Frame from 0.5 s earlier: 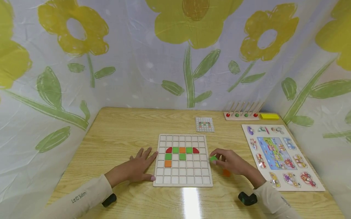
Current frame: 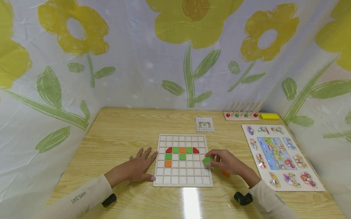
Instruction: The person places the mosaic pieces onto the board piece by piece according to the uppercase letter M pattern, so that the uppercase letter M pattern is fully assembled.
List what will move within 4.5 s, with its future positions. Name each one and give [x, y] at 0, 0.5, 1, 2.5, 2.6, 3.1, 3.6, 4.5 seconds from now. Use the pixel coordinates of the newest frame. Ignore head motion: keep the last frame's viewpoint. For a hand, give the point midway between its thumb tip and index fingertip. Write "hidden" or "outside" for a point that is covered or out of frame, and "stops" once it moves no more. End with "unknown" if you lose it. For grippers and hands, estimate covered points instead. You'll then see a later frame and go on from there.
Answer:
green square mosaic tile: [207, 160] [201, 158] [198, 158] stops
right hand: [202, 160] [196, 158] [193, 157] [193, 157] [193, 157] [193, 156] [204, 155] [219, 169]

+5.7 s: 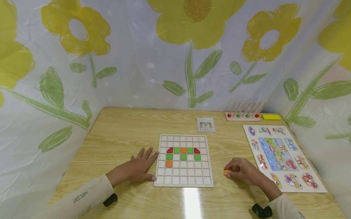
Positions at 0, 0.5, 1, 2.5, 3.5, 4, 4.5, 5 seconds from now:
orange square mosaic tile: [227, 172] [227, 170] [225, 167] [214, 164] [205, 163] [202, 163] [199, 164] [198, 164]
right hand: [220, 171] [219, 169] [217, 166] [207, 163] [200, 162] [197, 163] [194, 164] [193, 164]

